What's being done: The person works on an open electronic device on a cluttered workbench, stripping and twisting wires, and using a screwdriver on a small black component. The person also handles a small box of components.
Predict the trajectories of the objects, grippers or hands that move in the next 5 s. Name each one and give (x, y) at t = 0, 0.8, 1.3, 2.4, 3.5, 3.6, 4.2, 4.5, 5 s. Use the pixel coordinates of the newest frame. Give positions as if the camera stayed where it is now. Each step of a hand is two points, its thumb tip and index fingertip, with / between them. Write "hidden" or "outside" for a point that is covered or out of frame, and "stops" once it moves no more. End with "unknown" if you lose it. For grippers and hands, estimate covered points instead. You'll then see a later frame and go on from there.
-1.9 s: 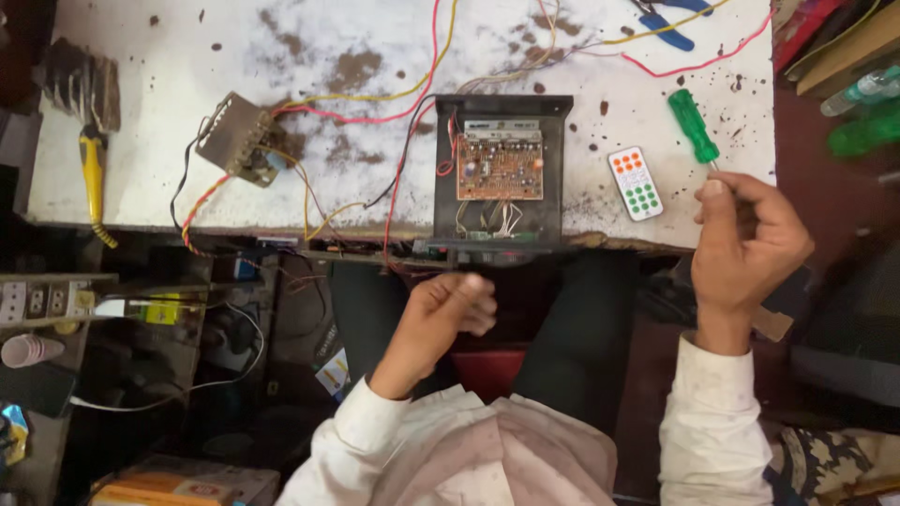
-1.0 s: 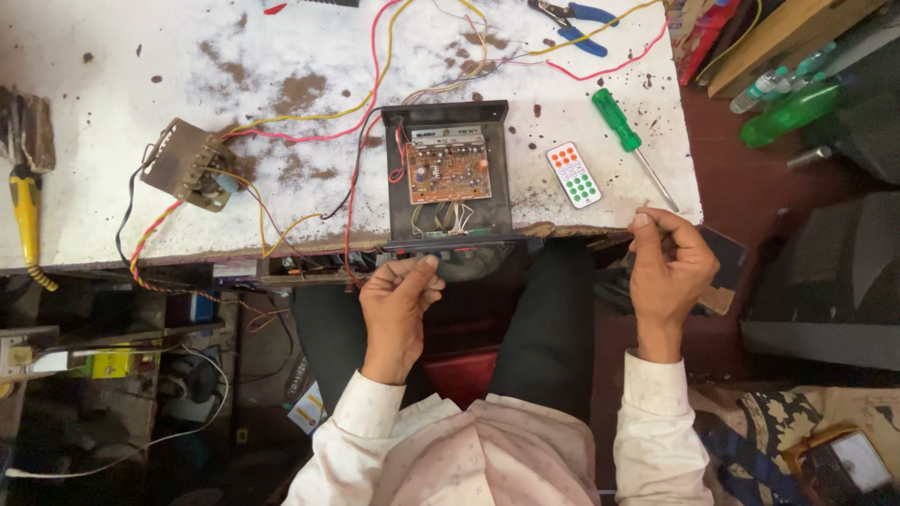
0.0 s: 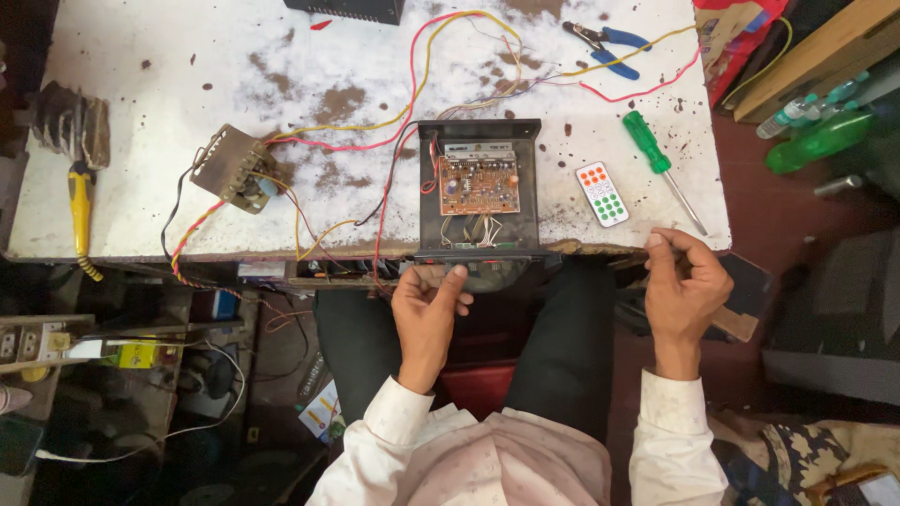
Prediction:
pink-red transformer wire: (412, 98) (412, 98) (412, 98) (412, 98) (412, 98) (412, 98) (418, 136) (491, 22) (311, 168)
thin pale speaker wire: (512, 86) (512, 86) (512, 86) (512, 86) (512, 118) (512, 120) (521, 128) (520, 124) (517, 120)
left hand: (458, 270)/(449, 275) (459, 269)/(451, 278) (455, 267)/(455, 277) (457, 282)/(461, 293) (414, 144)/(423, 162) (431, 80)/(439, 84) (452, 37)/(449, 26) (471, 27)/(480, 9) (503, 55)/(501, 58)
right hand: (655, 237)/(659, 231) (649, 236)/(653, 231) (647, 239)/(651, 235) (607, 168)/(611, 161) (515, 71)/(520, 69) (516, 70)/(521, 69) (516, 87)/(522, 86) (515, 85)/(520, 85) (514, 76)/(518, 76)

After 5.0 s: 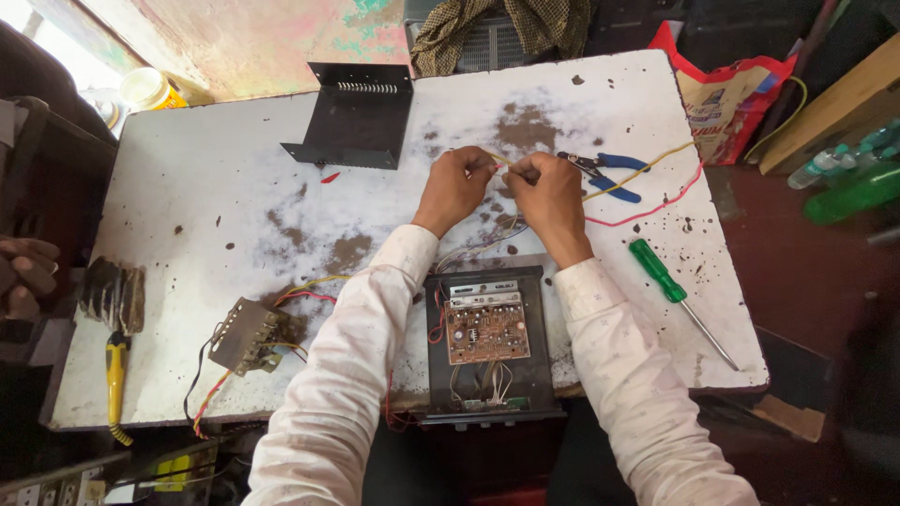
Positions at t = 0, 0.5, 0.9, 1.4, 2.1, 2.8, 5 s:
pink-red transformer wire: (316, 297) (318, 297) (317, 297) (316, 296) (316, 297) (317, 296) (410, 311)
thin pale speaker wire: (513, 225) (512, 225) (513, 225) (512, 224) (511, 227) (507, 226) (482, 271)
left hand: (495, 161)/(493, 163) (498, 166)/(500, 163) (499, 165)/(504, 163) (499, 162)/(501, 164) (504, 164)/(505, 163) (505, 159)/(501, 167) (473, 379)/(465, 386)
right hand: (508, 176)/(513, 174) (507, 172)/(512, 171) (505, 176)/(511, 174) (505, 173)/(511, 172) (501, 176)/(507, 175) (510, 167)/(506, 156) unknown

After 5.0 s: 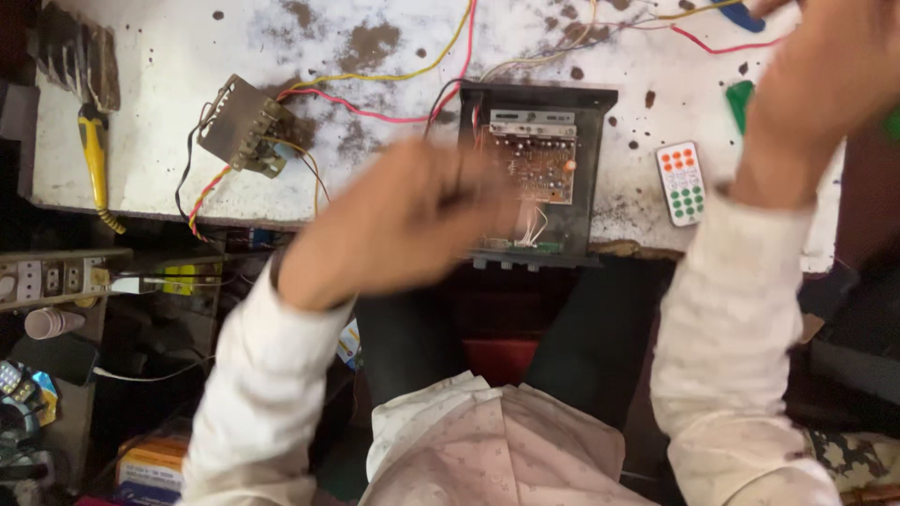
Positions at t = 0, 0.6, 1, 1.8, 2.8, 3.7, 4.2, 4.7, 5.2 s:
left hand: (508, 217)/(495, 225) (479, 232)/(490, 236) (496, 231)/(489, 232) (491, 233)/(493, 239) stops

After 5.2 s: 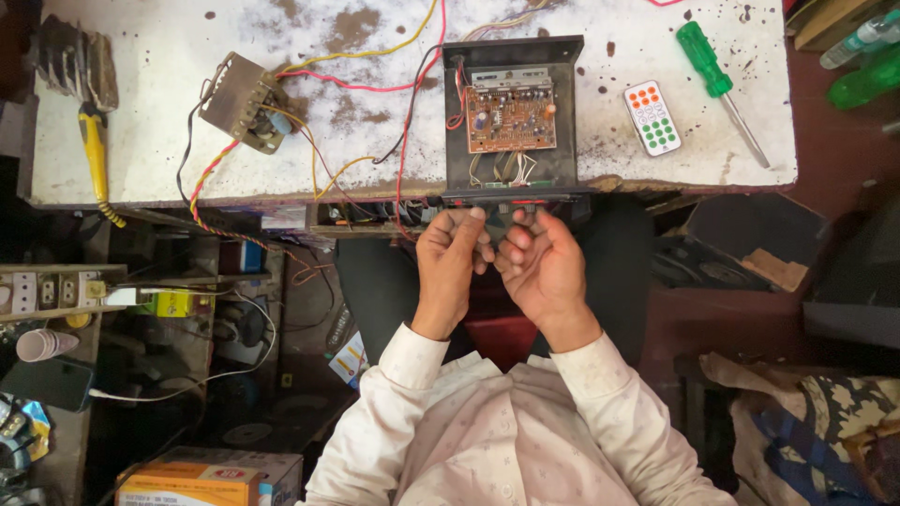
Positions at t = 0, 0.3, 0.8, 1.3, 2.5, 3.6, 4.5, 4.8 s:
open black amplifier chassis with circuit board: (512, 121) (511, 122) (510, 121) (481, 126) (490, 136) (496, 135) stops
left hand: (476, 213)/(479, 223) (476, 215)/(479, 224) (475, 214)/(478, 226) (443, 219)/(444, 234) (452, 223)/(457, 235) (460, 224)/(464, 233) stops
right hand: (543, 211)/(523, 220) (541, 215)/(524, 222) (518, 219)/(505, 221) (495, 218)/(487, 229) (505, 221)/(503, 225) (494, 222)/(490, 224) (486, 224)/(492, 222) (494, 223)/(492, 228)

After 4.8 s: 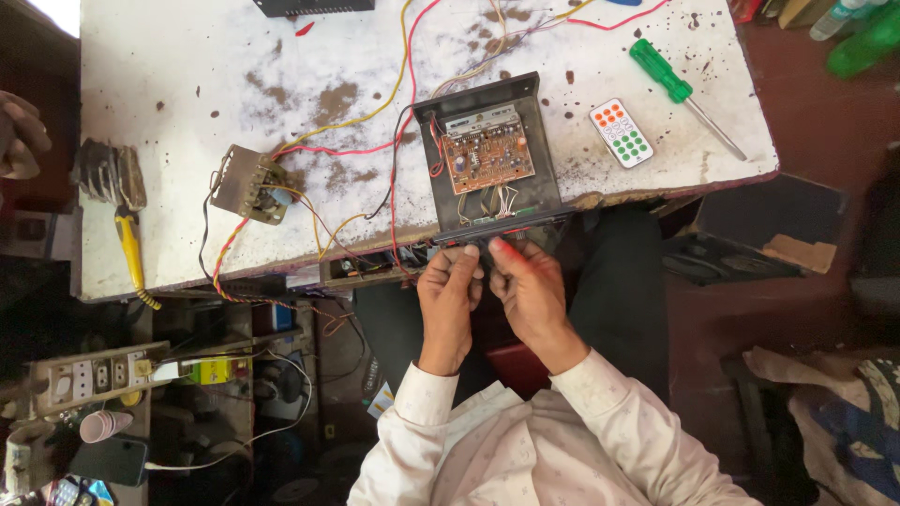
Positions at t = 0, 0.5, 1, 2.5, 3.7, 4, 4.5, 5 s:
right hand: (499, 244)/(499, 249) (508, 241)/(500, 248) (511, 244)/(506, 246) (542, 241)/(521, 251) (509, 246)/(514, 253) (507, 247)/(514, 251) (517, 247)/(505, 253) (519, 243)/(504, 249)

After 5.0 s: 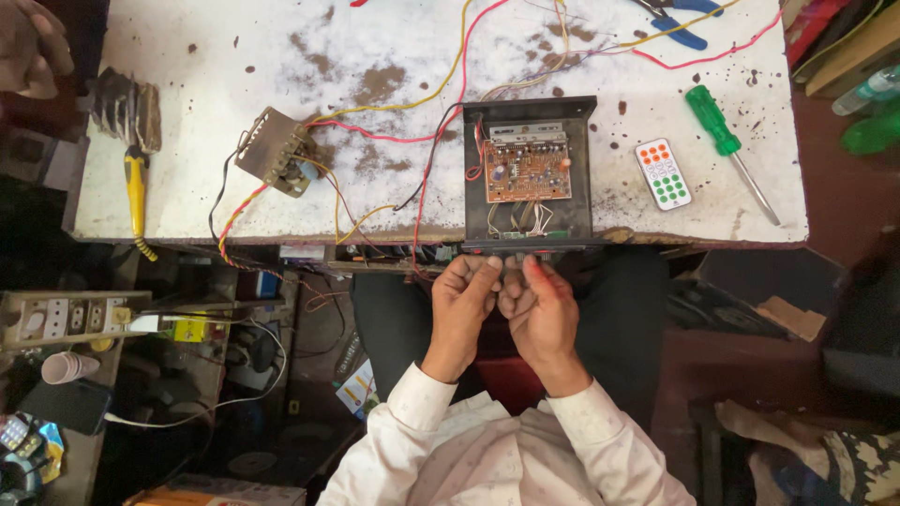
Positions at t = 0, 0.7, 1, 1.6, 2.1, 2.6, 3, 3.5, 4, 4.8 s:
right hand: (534, 259)/(516, 262) (545, 265)/(529, 269) (551, 271)/(533, 275) (549, 271)/(530, 277) (541, 277)/(526, 291) (530, 283)/(522, 291) (522, 291)/(517, 283) (522, 289)/(516, 284) (545, 270)/(531, 278) (545, 253)/(537, 256)

